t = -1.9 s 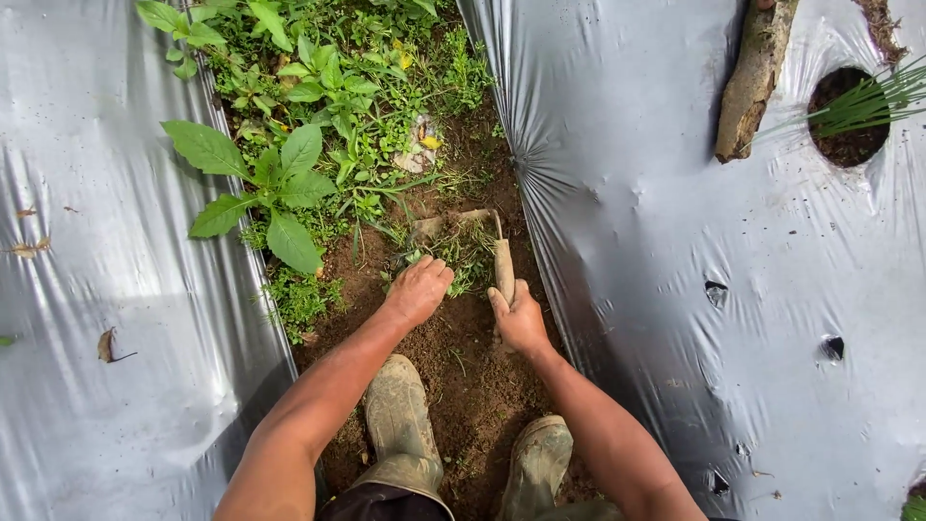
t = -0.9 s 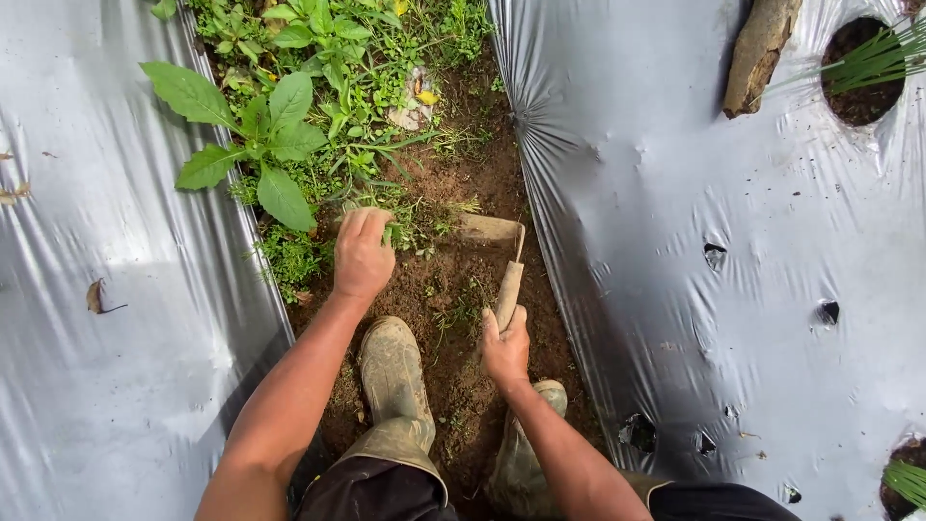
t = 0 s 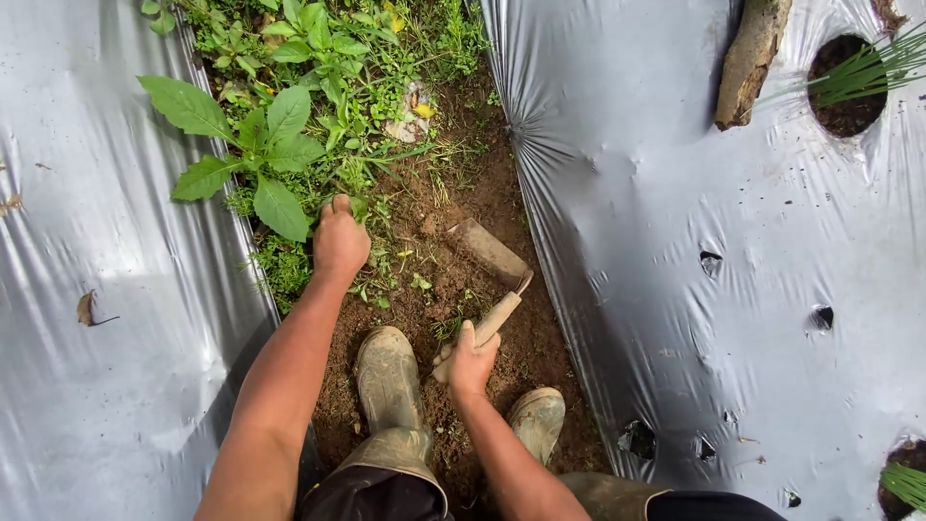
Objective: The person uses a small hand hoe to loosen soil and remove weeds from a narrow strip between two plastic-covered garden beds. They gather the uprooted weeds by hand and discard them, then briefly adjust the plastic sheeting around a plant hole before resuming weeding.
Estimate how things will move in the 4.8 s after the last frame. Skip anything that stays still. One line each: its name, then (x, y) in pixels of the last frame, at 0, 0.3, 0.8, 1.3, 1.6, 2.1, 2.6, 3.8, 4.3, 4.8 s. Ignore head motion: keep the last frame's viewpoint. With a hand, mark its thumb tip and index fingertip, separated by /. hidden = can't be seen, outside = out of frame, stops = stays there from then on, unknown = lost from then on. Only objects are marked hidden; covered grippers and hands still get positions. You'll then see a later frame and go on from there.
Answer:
small hand hoe with wooden handle: (509, 300) (474, 281) (499, 268) (427, 252) (446, 239) (481, 239) (466, 203) (389, 218) (389, 218) (390, 239)
bunch of uprooted green weeds: (369, 232) (335, 231) (375, 263) (351, 252) (318, 257) (324, 255) (413, 291) (441, 345) (466, 299) (429, 249)
left hand: (357, 225)/(346, 210) (359, 216)/(339, 229) (387, 283)/(373, 247) (347, 269)/(336, 239) (297, 189)/(277, 198) (329, 232)/(304, 231) (408, 313)/(406, 282) (452, 362)/(443, 336) (470, 284)/(456, 249) (431, 315)/(424, 304)
right hand: (469, 323)/(474, 329) (444, 322)/(454, 324) (460, 283)/(455, 293) (413, 306)/(426, 309) (428, 287)/(438, 289) (451, 278)/(458, 282) (456, 252)/(461, 254) (443, 372)/(434, 318) (470, 289)/(466, 278) (429, 250)/(428, 196)

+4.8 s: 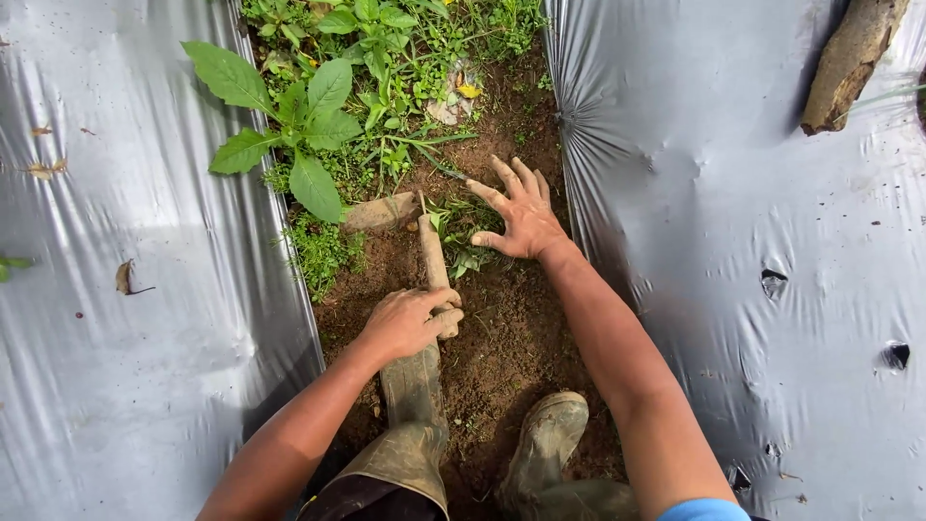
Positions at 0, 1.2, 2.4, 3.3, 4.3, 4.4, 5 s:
small hand hoe with wooden handle: (427, 227) (435, 245) stops
bunch of uprooted green weeds: (466, 239) (500, 243) (512, 265) (465, 240) (533, 320) (540, 343) (495, 243)
left hand: (463, 310)/(456, 296) (463, 342)/(463, 332) (458, 349)/(454, 336) (456, 370)/(446, 355) stops
right hand: (466, 240)/(469, 183) (489, 294)/(491, 246) (527, 286)/(499, 257) (464, 266)/(451, 224) (538, 364)/(517, 317) (550, 374)/(521, 346) (501, 267)/(494, 237)

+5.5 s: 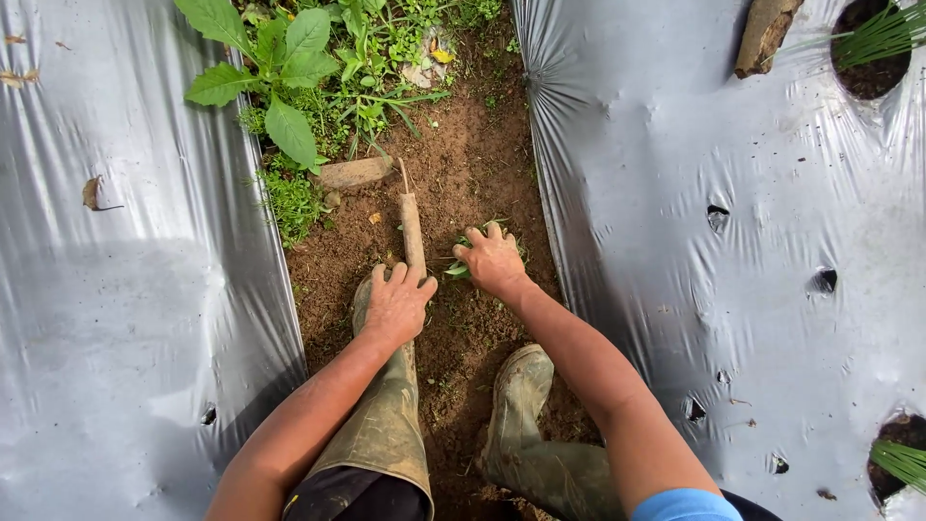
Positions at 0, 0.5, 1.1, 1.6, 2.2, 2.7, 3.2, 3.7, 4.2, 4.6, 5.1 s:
bunch of uprooted green weeds: (467, 256) (497, 268) (446, 249) (456, 224) (485, 219) (439, 267) (456, 241) (449, 258) (452, 256) (480, 240) (491, 308)
left hand: (420, 303)/(427, 287) (417, 311)/(411, 293) (377, 291)/(383, 277) (376, 288)/(382, 279) (378, 288)/(381, 279) (379, 286)/(382, 276) (382, 284)/(382, 274) (401, 286)/(400, 272) (403, 286)/(402, 272) (405, 288)/(403, 272) (412, 294)/(413, 278)
right hand: (470, 271)/(464, 256) (500, 283)/(490, 272) (448, 268)/(440, 252) (462, 241)/(452, 228) (497, 240)/(477, 214) (449, 283)/(427, 276) (455, 251)/(446, 246) (442, 270)/(443, 268) (451, 261)/(447, 256) (481, 267)/(468, 230) (498, 331)/(488, 298)

